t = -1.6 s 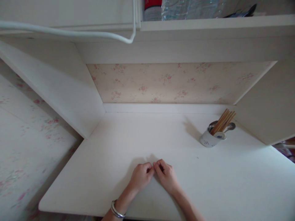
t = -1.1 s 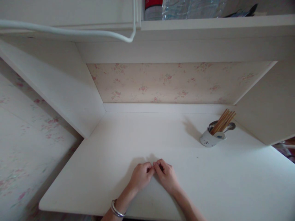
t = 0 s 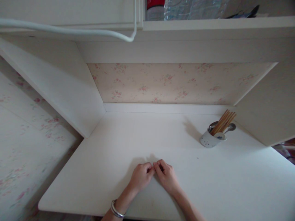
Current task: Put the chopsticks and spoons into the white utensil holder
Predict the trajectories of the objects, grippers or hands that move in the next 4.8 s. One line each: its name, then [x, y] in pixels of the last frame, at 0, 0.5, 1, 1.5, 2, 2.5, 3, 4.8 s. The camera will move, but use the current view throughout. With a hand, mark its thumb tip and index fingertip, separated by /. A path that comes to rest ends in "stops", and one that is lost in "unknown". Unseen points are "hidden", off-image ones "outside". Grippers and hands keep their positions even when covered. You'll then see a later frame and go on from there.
white perforated utensil holder: [210, 138] [210, 138] [210, 138] [210, 138] [199, 145] [185, 154] [158, 185] [158, 179]
bunch of wooden chopsticks and spoons: [224, 124] [224, 124] [224, 124] [224, 124] [206, 129] [185, 134] [138, 157] [111, 129]
left hand: [154, 167]/[153, 176] [154, 166]/[152, 175] [154, 167]/[152, 176] [155, 166]/[151, 175] [155, 166]/[150, 176] [155, 161]/[153, 149] [139, 149]/[141, 144] [112, 117]/[109, 118]
right hand: [155, 164]/[156, 170] [155, 163]/[156, 170] [155, 164]/[157, 171] [216, 157]/[231, 159] unknown

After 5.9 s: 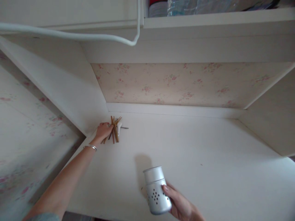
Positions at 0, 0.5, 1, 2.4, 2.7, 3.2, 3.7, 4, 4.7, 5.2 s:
white perforated utensil holder: [157, 190] [156, 192] [156, 193] [135, 119] stops
left hand: [112, 125]/[109, 123] [121, 129]/[121, 125] [120, 129]/[122, 123] [129, 170]/[132, 170] [150, 158]/[151, 159] [156, 161]/[156, 162] [155, 161]/[156, 160] [153, 162]/[158, 163] [152, 164]/[158, 168] [153, 164]/[158, 168]
right hand: [163, 187]/[151, 181] [163, 197]/[151, 182] [164, 198]/[151, 182] [145, 141]/[146, 136] [152, 167]/[151, 170] [153, 173]/[150, 175] stops

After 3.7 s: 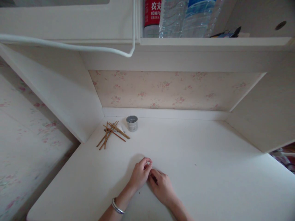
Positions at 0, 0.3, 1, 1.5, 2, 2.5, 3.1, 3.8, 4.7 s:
left hand: [151, 164]/[153, 163] [150, 165]/[155, 166] [149, 167]/[155, 170] [150, 167]/[155, 170] [149, 167]/[155, 170] [150, 167]/[155, 170] [150, 168]/[155, 170] [149, 167]/[155, 170] [149, 162]/[151, 164]
right hand: [150, 177]/[148, 180] [150, 176]/[149, 180] [151, 177]/[148, 181] [150, 177]/[148, 180] [151, 177]/[148, 180] [151, 177]/[148, 180] [151, 177]/[149, 180] [150, 178]/[148, 181] [132, 130]/[134, 121]

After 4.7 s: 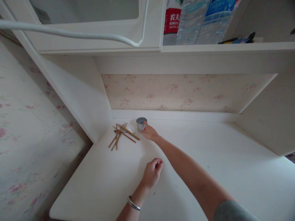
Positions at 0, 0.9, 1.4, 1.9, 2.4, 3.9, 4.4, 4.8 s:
white perforated utensil holder: [141, 125] [142, 125] [142, 125] [142, 125] [142, 125] [177, 148] stops
bunch of wooden chopsticks and spoons: [121, 133] [124, 130] [127, 136] [140, 155] [142, 156] [139, 156] stops
reddish-brown wooden chopstick: [128, 137] [131, 139] [138, 152] [149, 172] [153, 170] [152, 164] stops
left hand: [162, 163]/[165, 165] [128, 130]/[126, 126] [133, 134]/[132, 130] [148, 156]/[147, 148] [148, 161]/[148, 152] [159, 182]/[162, 183] [159, 177]/[161, 178] [159, 177]/[162, 177]
right hand: [142, 131]/[144, 122] [141, 146]/[138, 148] [165, 174]/[163, 177] [164, 174]/[161, 177] [159, 154]/[156, 150] [183, 152]/[181, 150] [184, 167]/[181, 163] [173, 171]/[171, 173]

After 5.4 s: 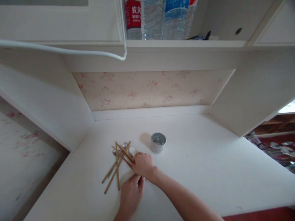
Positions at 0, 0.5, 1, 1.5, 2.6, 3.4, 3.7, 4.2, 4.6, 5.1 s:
white perforated utensil holder: [158, 143] [158, 143] [158, 143] [158, 143] [158, 145] [156, 152] stops
wooden chopstick: [129, 157] [137, 153] [169, 121] [161, 129] [155, 136] stops
wooden chopstick: hidden [132, 162] [132, 162] [132, 162] [132, 162] [133, 166] [129, 159] [141, 127] [150, 131] [151, 136]
left hand: [141, 177]/[144, 180] [141, 179]/[144, 181] [143, 177]/[146, 178] [143, 178]/[146, 178] [130, 166]/[132, 167] [130, 156]/[128, 162] [128, 154]/[128, 159] [143, 127]/[141, 124] [151, 133]/[151, 134] [152, 142]/[153, 142]
right hand: [135, 163]/[135, 162] [138, 156]/[138, 160] [168, 122]/[166, 123] [160, 134]/[159, 132] [151, 149]/[161, 135] [151, 159]/[159, 145] stops

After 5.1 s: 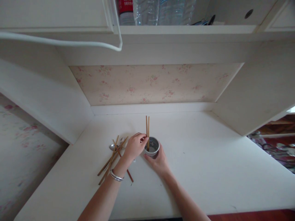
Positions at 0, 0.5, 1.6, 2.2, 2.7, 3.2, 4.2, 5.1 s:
bunch of wooden chopsticks and spoons: [115, 154] [115, 154] [115, 154] [115, 154] [115, 154] [115, 154] [115, 154] [119, 146]
reddish-brown wooden chopstick: [128, 171] [128, 171] hidden [116, 142] [165, 125] [153, 131] [153, 135] [153, 135]
left hand: [147, 138]/[148, 138] [147, 139]/[148, 136] [152, 155]/[143, 147] unknown
right hand: [147, 156]/[154, 141] [147, 155]/[154, 141] [121, 161]/[121, 154] [118, 153]/[116, 144] [163, 122]/[161, 123] [152, 135]/[148, 137] [148, 153]/[156, 136] [147, 157]/[154, 142]

